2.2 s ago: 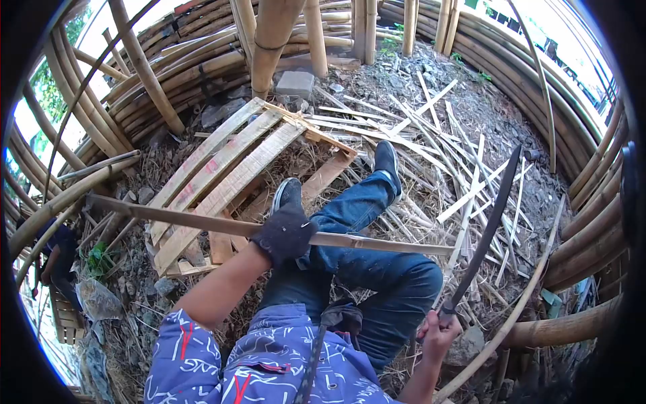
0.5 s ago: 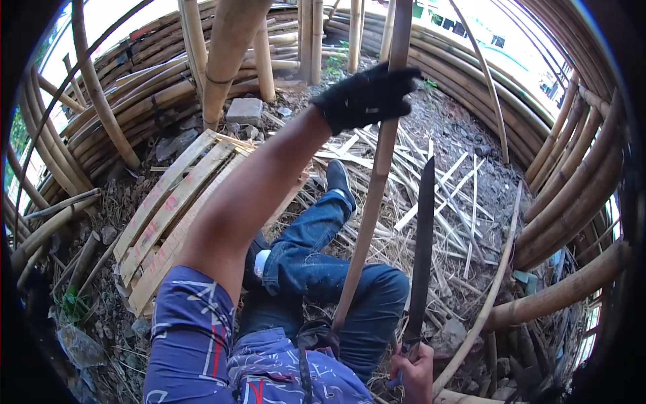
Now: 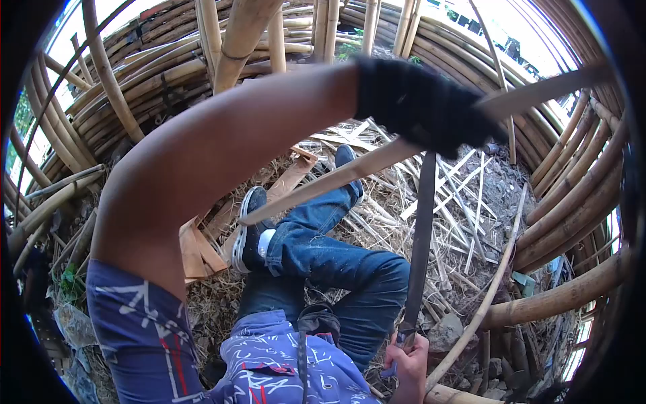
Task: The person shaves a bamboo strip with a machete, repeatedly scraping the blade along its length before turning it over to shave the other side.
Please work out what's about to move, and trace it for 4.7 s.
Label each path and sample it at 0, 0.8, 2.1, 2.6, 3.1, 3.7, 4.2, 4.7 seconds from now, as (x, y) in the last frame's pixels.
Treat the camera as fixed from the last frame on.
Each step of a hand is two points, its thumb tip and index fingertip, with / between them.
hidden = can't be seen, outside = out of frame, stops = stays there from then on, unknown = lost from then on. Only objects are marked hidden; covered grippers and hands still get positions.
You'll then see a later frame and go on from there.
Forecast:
long flat bamboo strip: (394, 153) (356, 243) (323, 219) (258, 186) (342, 195) (346, 212) (344, 207) (375, 209)
machete: (420, 258) (467, 282) (434, 252) (428, 256) (428, 240) (409, 224) (400, 223) (328, 230)
left hand: (480, 136)/(492, 133) (322, 243)/(328, 219) (266, 283)/(261, 280) (232, 282)/(228, 276) (289, 260)/(281, 258) (292, 257)/(284, 258) (290, 260)/(284, 257) (310, 288)/(310, 292)
right hand: (389, 344)/(393, 343) (414, 339)/(420, 338) (401, 297)/(404, 295) (395, 300)/(398, 297) (398, 276)/(401, 276) (385, 262)/(389, 267) (382, 263)/(385, 271) (358, 277)/(371, 275)

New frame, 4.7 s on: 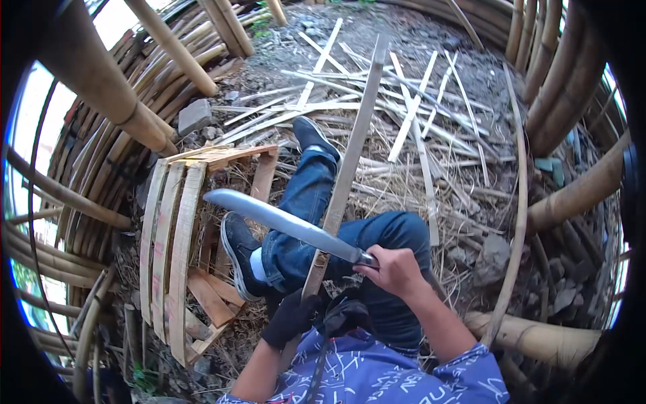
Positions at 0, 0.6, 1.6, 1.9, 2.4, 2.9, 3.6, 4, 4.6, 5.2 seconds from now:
long flat bamboo strip: (345, 177) (352, 206) (335, 202) (343, 200) (313, 213) (295, 232) (300, 194) (334, 193) (325, 192) (328, 202)
machete: (301, 230) (307, 252) (285, 275) (292, 270) (401, 251) (322, 239) (298, 244) (309, 225) (305, 236) (329, 215)
left hand: (315, 296)/(319, 298) (310, 322)/(312, 322) (292, 331)/(294, 327) (291, 330)/(292, 324) (290, 329)/(291, 333) (278, 329)/(280, 331) (286, 320)/(288, 323) (308, 317)/(305, 308) (297, 310)/(296, 304) (300, 312)/(295, 307)
right hand: (358, 265)/(373, 254) (380, 263)/(402, 247) (368, 286)/(392, 263) (376, 281)/(402, 261) (395, 259)/(408, 271) (336, 304)/(346, 311) (336, 304)/(343, 314) (343, 301)/(352, 300) (351, 294)/(361, 294) (355, 283)/(368, 285)

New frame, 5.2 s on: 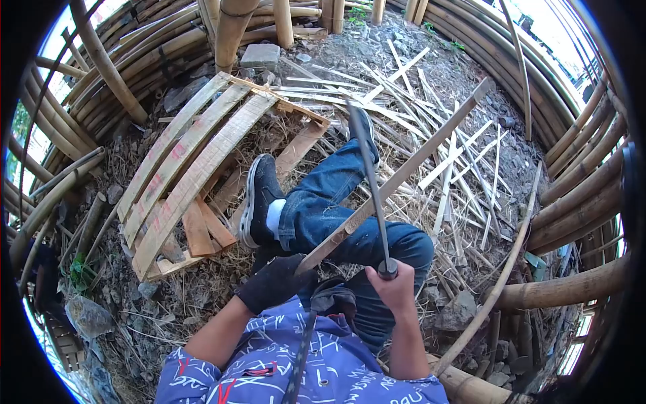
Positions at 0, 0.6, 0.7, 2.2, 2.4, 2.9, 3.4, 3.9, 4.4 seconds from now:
long flat bamboo strip: (389, 188) (393, 178) (379, 179) (388, 177) (387, 175) (389, 182) (368, 170) (388, 178) (378, 184)
machete: (376, 200) (382, 216) (391, 204) (326, 193) (309, 198) (311, 198) (369, 153) (300, 180) (318, 190)
left hand: (315, 273)/(308, 266) (316, 264)/(309, 259) (316, 262)/(308, 257) (311, 264)/(311, 259) (313, 277)/(313, 270) (308, 300)/(301, 298) (298, 295)/(285, 290) (304, 287)/(295, 278) (302, 291)/(289, 284)
right hand: (370, 267)/(380, 274) (361, 283)/(366, 285) (363, 287)/(366, 286) (370, 254)/(378, 255) (364, 257)/(374, 251) (366, 258)/(376, 255) (385, 229)/(392, 229) (355, 251)/(363, 247) (367, 244)/(374, 242)

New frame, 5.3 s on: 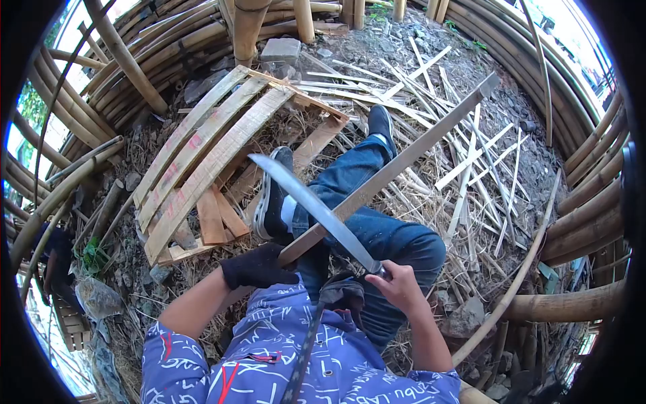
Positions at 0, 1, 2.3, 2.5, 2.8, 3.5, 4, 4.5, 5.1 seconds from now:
long flat bamboo strip: (380, 180) (355, 171) (398, 194) (386, 203) (405, 204) (396, 202) (401, 205) (392, 197) (388, 202)
machete: (320, 212) (387, 184) (338, 180) (403, 172) (334, 177) (356, 191) (335, 196) (341, 189) (339, 190)
left hand: (300, 279)/(292, 265) (293, 271)/(279, 261) (318, 295)/(303, 284) (318, 299)/(300, 288) (325, 307)/(307, 295) (312, 301)/(297, 291) (312, 297)/(298, 288) (318, 285)/(308, 275) (310, 279)/(304, 270)
right hand: (369, 272)/(382, 266) (396, 249)/(405, 257) (375, 244)/(394, 247) (398, 229)/(409, 240) (371, 261)/(391, 262) (376, 263)/(395, 266) (384, 261)/(406, 263) (371, 257)/(392, 260) (366, 256)/(386, 260)

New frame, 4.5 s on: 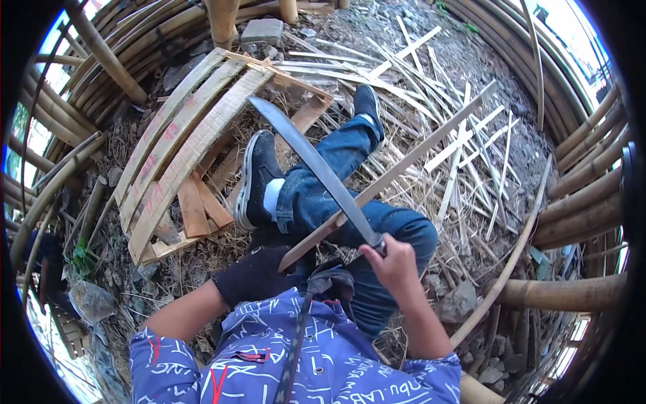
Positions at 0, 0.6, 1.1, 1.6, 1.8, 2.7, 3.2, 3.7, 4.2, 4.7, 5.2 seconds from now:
long flat bamboo strip: (382, 183) (376, 188) (386, 193) (385, 192) (390, 194) (388, 186) (383, 180) (379, 180) (387, 200) (382, 193) (389, 182)
machete: (325, 175) (323, 176) (313, 186) (351, 168) (352, 172) (314, 189) (315, 188) (354, 186) (360, 206) (361, 191) (371, 176)
left hand: (304, 281)/(293, 269) (295, 273)/(289, 263) (298, 270)/(292, 260) (294, 269)/(290, 263) (295, 274)/(291, 269) (296, 272)/(294, 267) (297, 268)/(293, 261) (308, 280)/(301, 276) (306, 292)/(298, 289) (306, 295)/(295, 286) (303, 298)/(291, 280)
right hand: (359, 248)/(382, 250) (354, 246)/(376, 250) (359, 247)/(381, 248) (370, 237)/(389, 241) (364, 245)/(377, 250) (360, 258)/(373, 255) (354, 262)/(364, 265) (351, 265)/(355, 273) (342, 288)/(349, 281) (355, 280)/(363, 276) (381, 257)/(389, 250)

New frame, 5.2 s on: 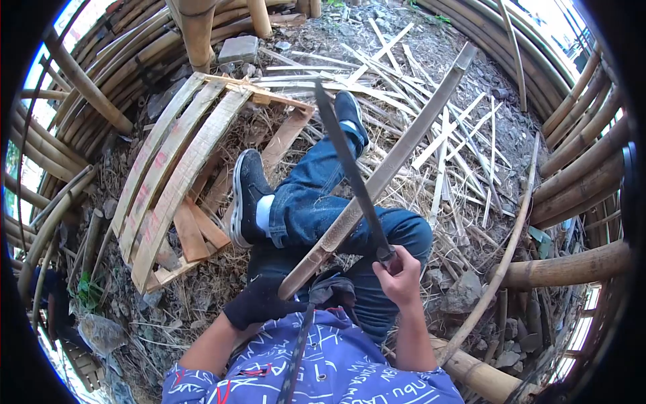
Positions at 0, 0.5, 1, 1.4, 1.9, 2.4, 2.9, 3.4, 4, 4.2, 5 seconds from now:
long flat bamboo strip: (374, 186) (374, 179) (374, 201) (368, 193) (370, 187) (380, 194) (386, 196) (381, 198) (380, 200) (377, 207) (380, 208)
machete: (356, 182) (369, 186) (361, 199) (340, 204) (352, 190) (356, 194) (371, 184) (341, 189) (323, 199) (348, 194) (391, 183)
left hand: (305, 308)/(291, 292) (287, 305)/(275, 293) (272, 307)/(263, 295) (273, 301)/(263, 289) (292, 292)/(284, 279) (298, 286)/(290, 274) (295, 283)/(290, 266) (287, 285)/(283, 271) (291, 291)/(280, 275) (291, 291)/(282, 275) (298, 287)/(294, 276)
right hand: (376, 260)/(383, 252) (370, 263)/(379, 266) (369, 275)/(378, 279) (341, 283)/(347, 288) (355, 275)/(362, 278) (347, 277)/(353, 279) (354, 272)/(358, 271) (353, 273)/(357, 272) (343, 284)/(344, 278) (347, 281)/(351, 278) (381, 254)/(385, 259)

